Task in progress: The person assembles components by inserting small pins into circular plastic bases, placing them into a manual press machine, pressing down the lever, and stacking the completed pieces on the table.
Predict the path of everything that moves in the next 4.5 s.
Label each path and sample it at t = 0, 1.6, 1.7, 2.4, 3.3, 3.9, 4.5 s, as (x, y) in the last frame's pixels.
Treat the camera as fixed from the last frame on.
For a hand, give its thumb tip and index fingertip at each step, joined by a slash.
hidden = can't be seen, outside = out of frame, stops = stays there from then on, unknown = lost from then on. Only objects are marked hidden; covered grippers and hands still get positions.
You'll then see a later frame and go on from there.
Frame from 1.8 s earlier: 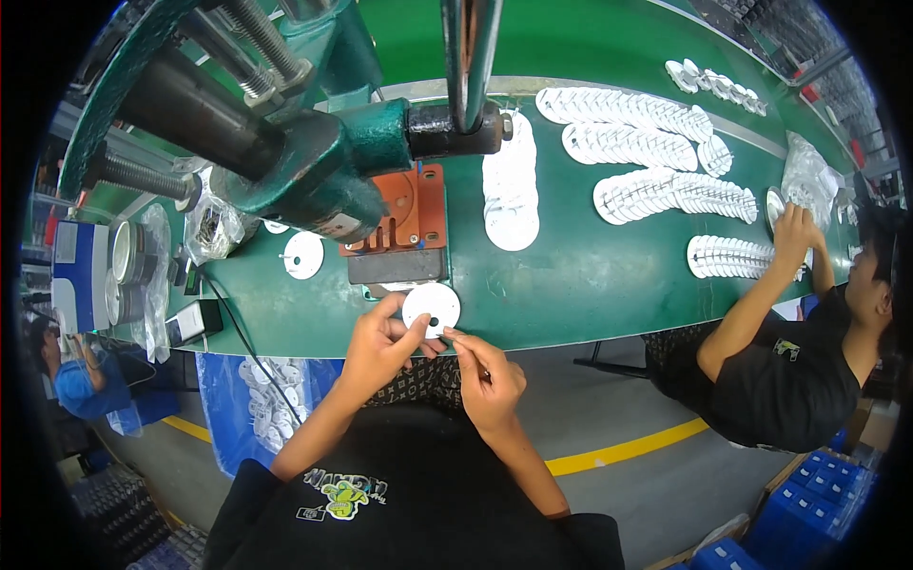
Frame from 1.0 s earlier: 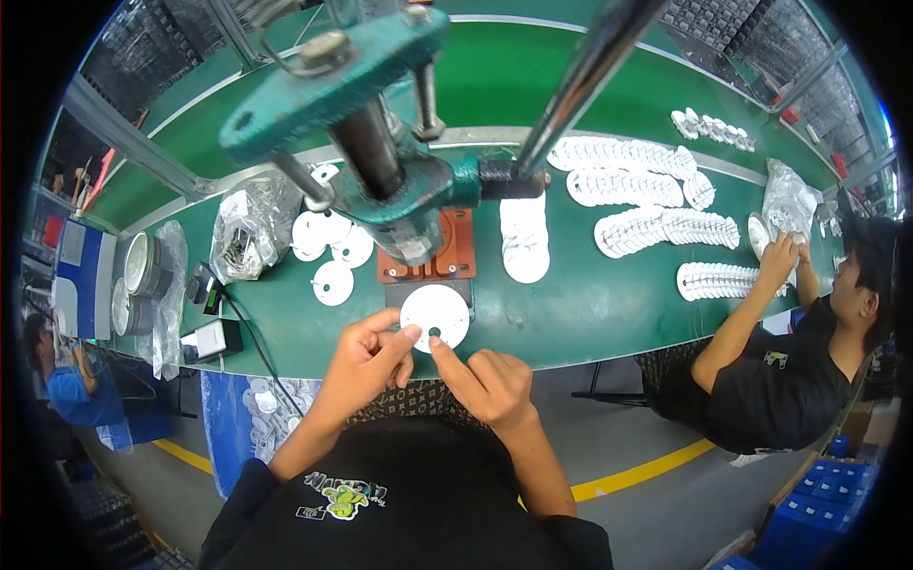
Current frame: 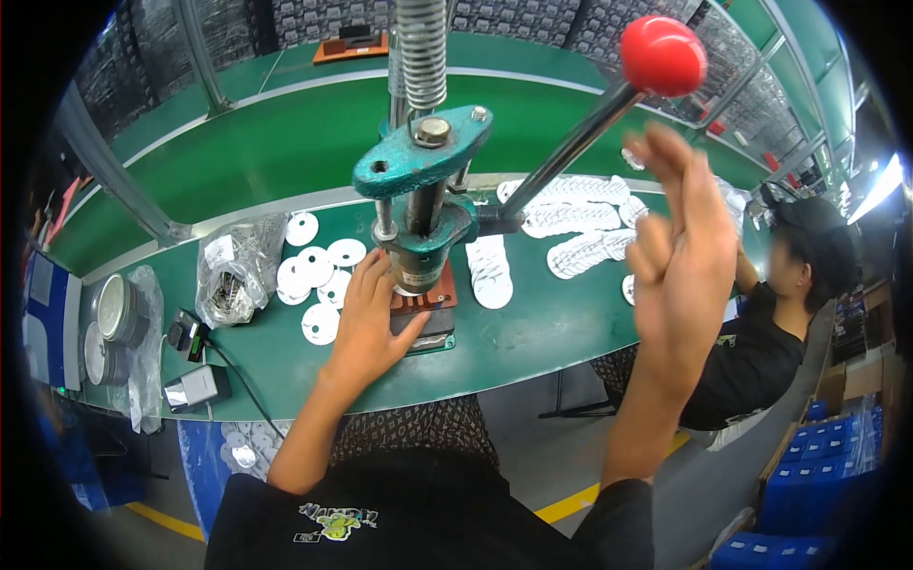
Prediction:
white plastic disc base: (408, 289) (417, 291) (420, 291) (403, 377) (498, 304) stops
left hand: (420, 317)/(399, 277) (410, 312)/(405, 279) (412, 311)/(405, 277) (401, 386)/(402, 355) (440, 397)/(447, 366) (426, 401)/(433, 379) (328, 348)/(313, 326)
right hand: (707, 157)/(651, 137) (470, 342)/(453, 350) (467, 345)/(452, 353) (431, 381)/(455, 351) (480, 321)/(517, 292) (529, 333)/(536, 321) (520, 437)/(516, 424)

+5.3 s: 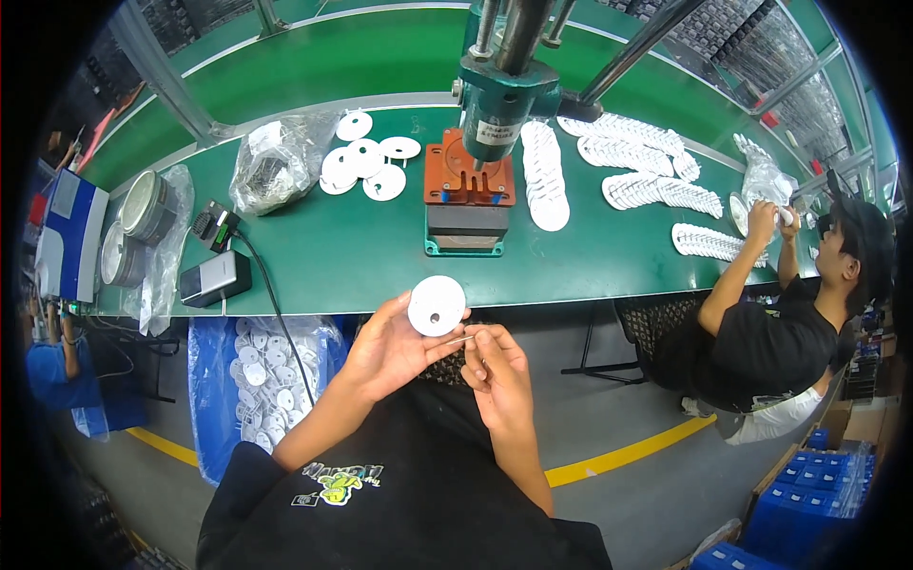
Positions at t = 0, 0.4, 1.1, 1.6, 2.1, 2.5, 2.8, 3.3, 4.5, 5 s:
white plastic disc base: (437, 306) (427, 287) (442, 312) (453, 306) (471, 305) (469, 294) (448, 265) (483, 240) hidden (481, 174)
press lever with red knob: (642, 46) (642, 46) (642, 46) (642, 46) (642, 46) (642, 46) (642, 46) (642, 46) (642, 46) (655, 73)
small metal pin: (461, 339) (462, 338) (443, 339) (444, 329) hidden hidden hidden hidden hidden hidden
left hand: (402, 291)/(447, 291) (396, 275)/(437, 274) (415, 301)/(456, 306) (428, 297)/(463, 300) (439, 295)/(470, 299) (435, 280)/(474, 294) (410, 257)/(453, 261) (430, 256)/(463, 254) (478, 230)/(464, 184) (476, 214)/(459, 159)
right hand: (482, 334)/(465, 331) (470, 321)/(460, 321) (436, 344)/(456, 345) (439, 336)/(457, 337) (453, 336)/(470, 341) (442, 326)/(454, 305) (438, 308)/(467, 274) (475, 278)/(482, 249) (716, 131)/(647, 100) (766, 10)/(706, 64)

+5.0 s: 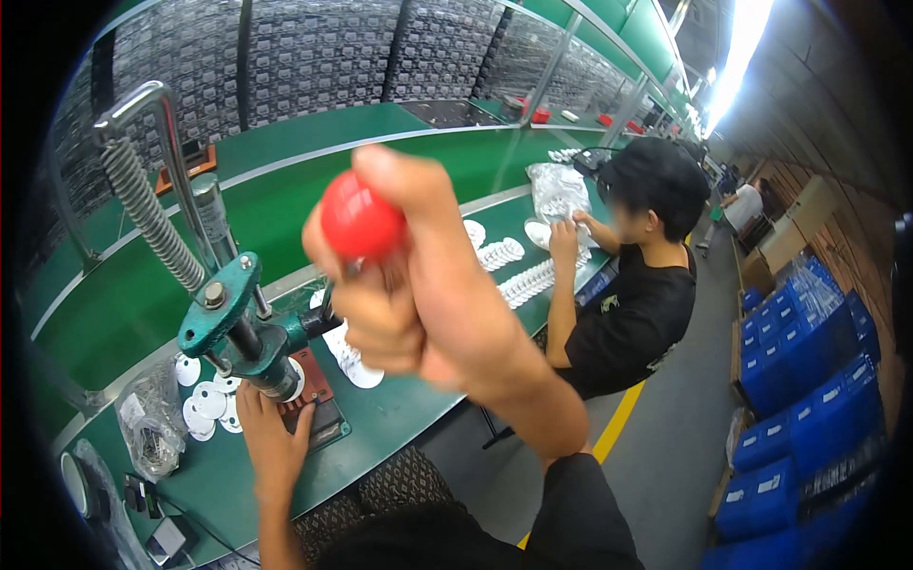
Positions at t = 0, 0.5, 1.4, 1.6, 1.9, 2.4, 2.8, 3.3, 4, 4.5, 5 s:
white plastic disc base: (291, 380) (292, 402) hidden hidden hidden (290, 419) (339, 480) (348, 466) (371, 380) stops
press lever with red knob: (342, 271) (391, 412) (361, 230) stops
left hand: (307, 413)/(268, 377) (313, 418)/(279, 391) (297, 420)/(282, 393) (296, 423)/(283, 400) (299, 422)/(280, 397) (301, 439)/(284, 409) (339, 491)/(338, 475) (341, 469)/(346, 466) (341, 467)/(353, 463) (248, 458)/(253, 462) (245, 410)/(229, 387)
right hand: (380, 163)/(346, 288) (509, 507)/(428, 469) (377, 480)/(372, 476) (363, 464)/(357, 461) (358, 477)/(353, 472) (353, 479)/(350, 463) (347, 493)/(347, 453) (358, 487)/(362, 445) (376, 403)/(392, 361) (531, 423)/(527, 426) (452, 462)/(441, 456)

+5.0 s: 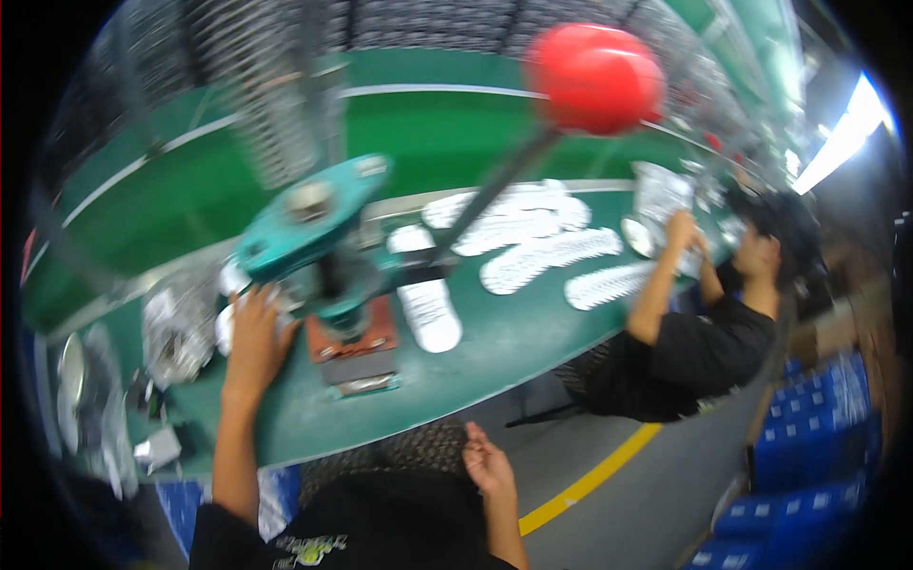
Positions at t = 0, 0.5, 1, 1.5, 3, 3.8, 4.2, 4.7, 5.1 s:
white plastic disc base: (265, 307) (256, 315) (246, 323) (345, 425) (375, 419) (354, 347) (351, 338) (347, 326) (352, 315)
press lever with red knob: (514, 168) (514, 168) (514, 168) (514, 168) (514, 168) (514, 168) (514, 168) (514, 168) (444, 166)
small metal pin: hidden (462, 427) (511, 411) (465, 430) (366, 441) hidden hidden hidden hidden
left hand: (288, 328)/(277, 301) (269, 322)/(270, 296) (257, 330)/(240, 299) (352, 447)/(327, 416) (376, 450)/(368, 414) (361, 367)/(338, 335) (366, 356)/(335, 316) (369, 353)/(329, 303) (365, 344)/(329, 289)
right hand: (481, 435)/(473, 425) (470, 436)/(461, 424) (523, 431)/(514, 410) (481, 424)/(469, 419) (371, 447)/(391, 438) (433, 435)/(425, 443) (442, 427)/(424, 432) (671, 107)/(508, 102) (570, 68)/(509, 199)

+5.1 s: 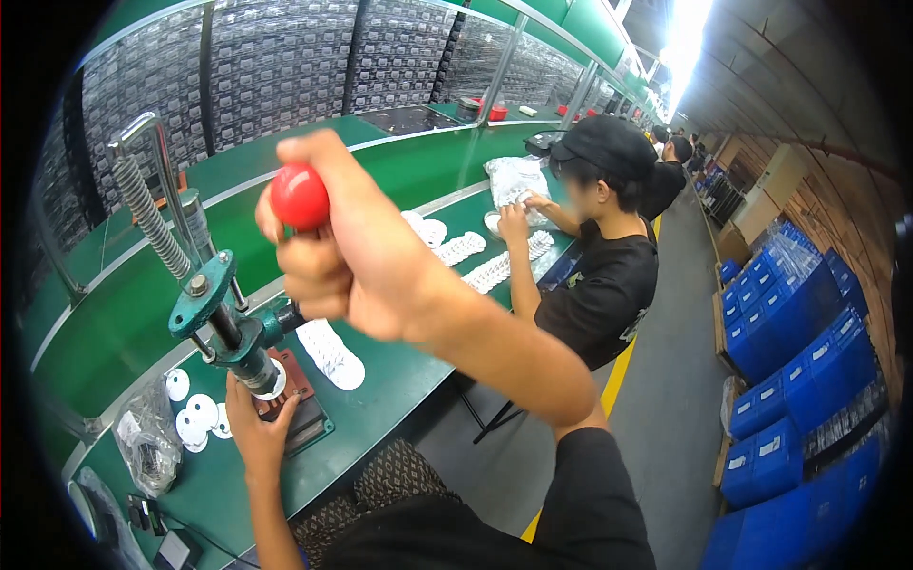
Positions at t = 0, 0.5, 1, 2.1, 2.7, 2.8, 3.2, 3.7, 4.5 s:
white plastic disc base: (270, 379) (265, 382) (265, 378) (344, 448) (354, 382) (353, 381) (346, 379) stops
press lever with red knob: (300, 235) (343, 388) (363, 212) stops
left hand: (292, 402)/(248, 366) (287, 409)/(243, 371) (266, 411)/(242, 370) (339, 468)/(328, 450) (325, 472)/(311, 448) (325, 471)/(310, 448) (319, 472)/(309, 450) (208, 434)/(190, 410) (183, 410)/(179, 406)
right hand: (293, 149)/(282, 242) (420, 443)/(354, 432) (310, 336)/(292, 306) (350, 471)/(354, 427) (353, 405)/(378, 371) (350, 403)/(378, 369) (349, 402)/(375, 368) (497, 447)/(498, 441) (420, 458)/(410, 459)

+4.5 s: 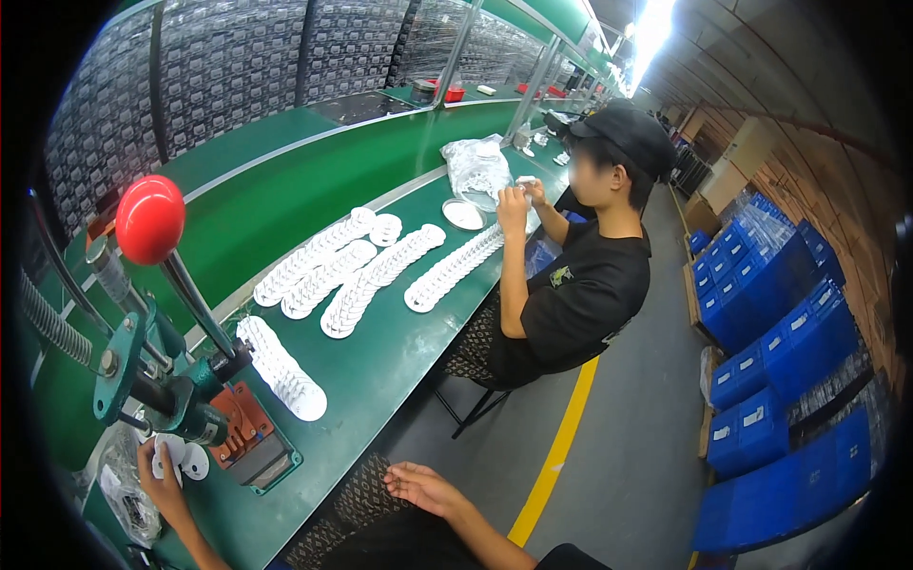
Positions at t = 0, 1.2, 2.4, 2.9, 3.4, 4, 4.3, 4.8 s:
white plastic disc base: (167, 450) (314, 513) (305, 513) (329, 522) (320, 487) (302, 486) (243, 459) (240, 434)
left hand: (158, 449)/(153, 444) (314, 507)/(308, 498) (311, 509)/(303, 490) (339, 528)/(330, 507) (340, 511)/(305, 476) (328, 508)/(297, 468) (268, 476)/(233, 448) (269, 445)/(239, 417)
right hand: (398, 468)/(388, 469) (328, 494)/(323, 484) (318, 508)/(312, 499) (335, 516)/(326, 500) (337, 497)/(340, 493) (344, 484)/(340, 491) (341, 476)/(335, 490) (328, 449)/(320, 459)

